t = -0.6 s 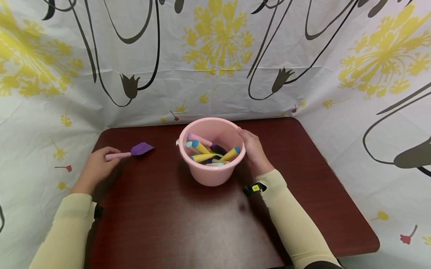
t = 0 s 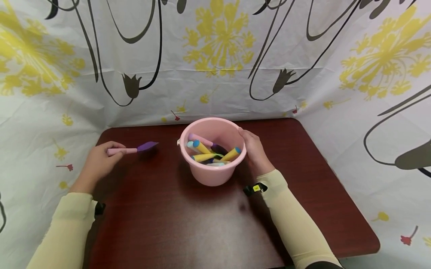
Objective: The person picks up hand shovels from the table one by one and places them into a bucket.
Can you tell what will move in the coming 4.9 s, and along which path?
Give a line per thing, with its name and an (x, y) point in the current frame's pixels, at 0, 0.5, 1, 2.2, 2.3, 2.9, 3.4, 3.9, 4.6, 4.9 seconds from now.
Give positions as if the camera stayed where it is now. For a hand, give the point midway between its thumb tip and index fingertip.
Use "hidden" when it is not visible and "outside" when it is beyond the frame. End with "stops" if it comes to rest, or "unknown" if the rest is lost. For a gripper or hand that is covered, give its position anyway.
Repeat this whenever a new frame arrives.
purple hand shovel with pink handle: (134, 150) (138, 140) (146, 131) (194, 146) (196, 148) (199, 149) (200, 140) (204, 142) (208, 148) (211, 149)
left hand: (129, 150) (129, 140) (136, 131) (186, 138) (188, 140) (196, 140) (192, 132) (198, 133) (204, 138) (207, 141)

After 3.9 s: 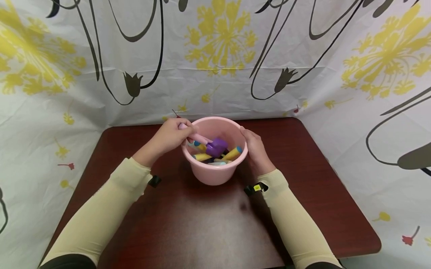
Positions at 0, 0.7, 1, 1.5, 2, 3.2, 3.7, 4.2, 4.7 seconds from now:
purple hand shovel with pink handle: (205, 141) (210, 148) (212, 148) (215, 149) (214, 144) stops
left hand: (200, 132) (206, 138) (208, 141) (214, 140) (211, 132) (212, 132) (212, 134) (209, 130) (203, 128)

